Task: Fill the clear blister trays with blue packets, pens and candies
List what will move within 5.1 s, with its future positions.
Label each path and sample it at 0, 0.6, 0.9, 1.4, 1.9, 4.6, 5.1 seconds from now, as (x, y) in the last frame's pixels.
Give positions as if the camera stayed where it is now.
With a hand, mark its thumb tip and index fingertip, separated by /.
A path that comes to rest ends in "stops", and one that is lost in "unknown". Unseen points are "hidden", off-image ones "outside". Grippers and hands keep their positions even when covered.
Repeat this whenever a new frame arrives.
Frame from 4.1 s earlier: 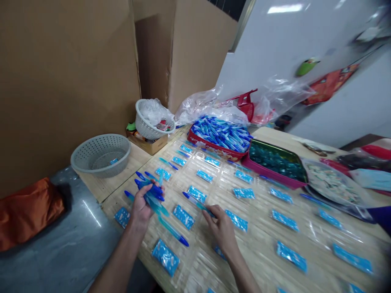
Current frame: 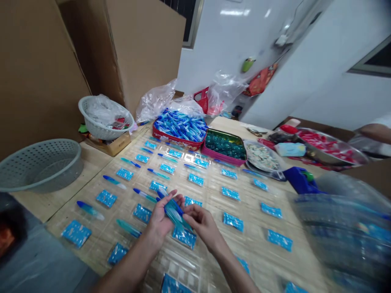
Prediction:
bunch of blue pens: (173, 213) (174, 221) (177, 227) (169, 263) (158, 265) hidden hidden
blue and teal pen: hidden hidden hidden hidden (173, 255) hidden (179, 261)
bunch of blue pens: hidden hidden hidden hidden hidden (183, 115) (201, 215)
left hand: (174, 196)/(176, 193) (172, 199)/(173, 200) (178, 207)/(180, 205) (173, 247)/(176, 233) (164, 242)/(167, 228) (195, 118)/(193, 115) (195, 206)/(193, 200)
right hand: (181, 215)/(184, 215) (204, 189)/(202, 188) (185, 219)/(183, 216) (192, 219)/(189, 216) (180, 265)/(179, 262) unknown

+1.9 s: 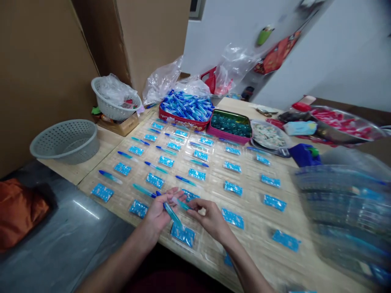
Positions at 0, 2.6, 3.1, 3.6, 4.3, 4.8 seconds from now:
blue and teal pen: (181, 204) hidden (186, 212) stops
bunch of blue pens: hidden (190, 93) (205, 175) (191, 190) (192, 186) (201, 183)
blue and teal pen: hidden hidden hidden (245, 209) (236, 201) (233, 202)
left hand: (174, 196)/(176, 188) (202, 95)/(200, 92) (200, 169)/(198, 164) (188, 186)/(187, 182) (191, 181)/(192, 178) (205, 179)/(205, 176)

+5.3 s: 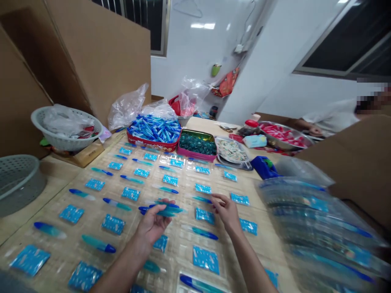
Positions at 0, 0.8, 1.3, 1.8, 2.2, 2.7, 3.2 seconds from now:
bunch of blue pens: (161, 209) (173, 210) (172, 209) (176, 209) (194, 218) (198, 223) hidden
blue and teal pen: hidden (177, 198) (202, 174) (203, 178) stops
blue and teal pen: hidden hidden hidden hidden (215, 193) (233, 185) (233, 185)
left hand: (167, 207)/(167, 201) (187, 206)/(184, 202) (179, 202)/(179, 201) (187, 199)/(187, 204) (199, 209)/(197, 210) (191, 206)/(198, 210) (205, 222)/(208, 224)
right hand: (209, 197)/(210, 196) (186, 209)/(183, 211) (210, 177)/(208, 178) (185, 219)/(182, 215) (222, 197)/(217, 196) (218, 196)/(215, 193) (242, 214)/(235, 208)

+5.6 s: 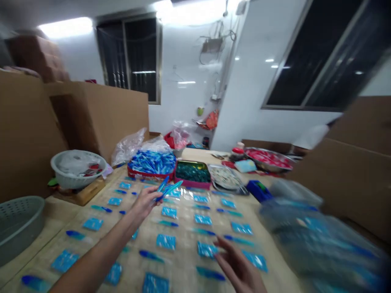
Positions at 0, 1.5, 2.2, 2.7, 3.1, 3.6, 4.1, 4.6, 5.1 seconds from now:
bunch of blue pens: (167, 189) outside outside (158, 212) hidden hidden hidden hidden hidden
left hand: (164, 195)/(162, 193) outside outside (164, 203)/(164, 206) (173, 196)/(168, 191) outside outside outside outside
right hand: (218, 254)/(213, 237) outside outside unknown

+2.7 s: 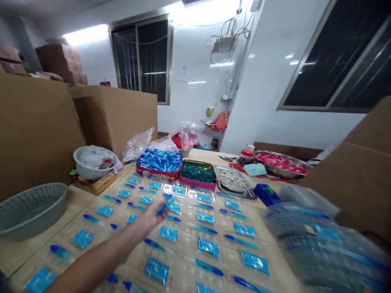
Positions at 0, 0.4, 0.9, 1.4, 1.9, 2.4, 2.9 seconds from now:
left hand: (170, 197)/(171, 200) (179, 191)/(175, 187) outside/(163, 280) outside outside outside outside

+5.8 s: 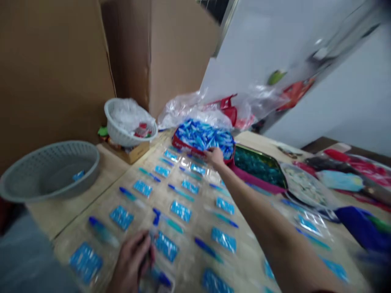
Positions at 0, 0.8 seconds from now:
blue and teal pen: (208, 152) outside
left hand: (153, 238)/(155, 240) outside/(143, 292)
right hand: (205, 153)/(205, 153) outside

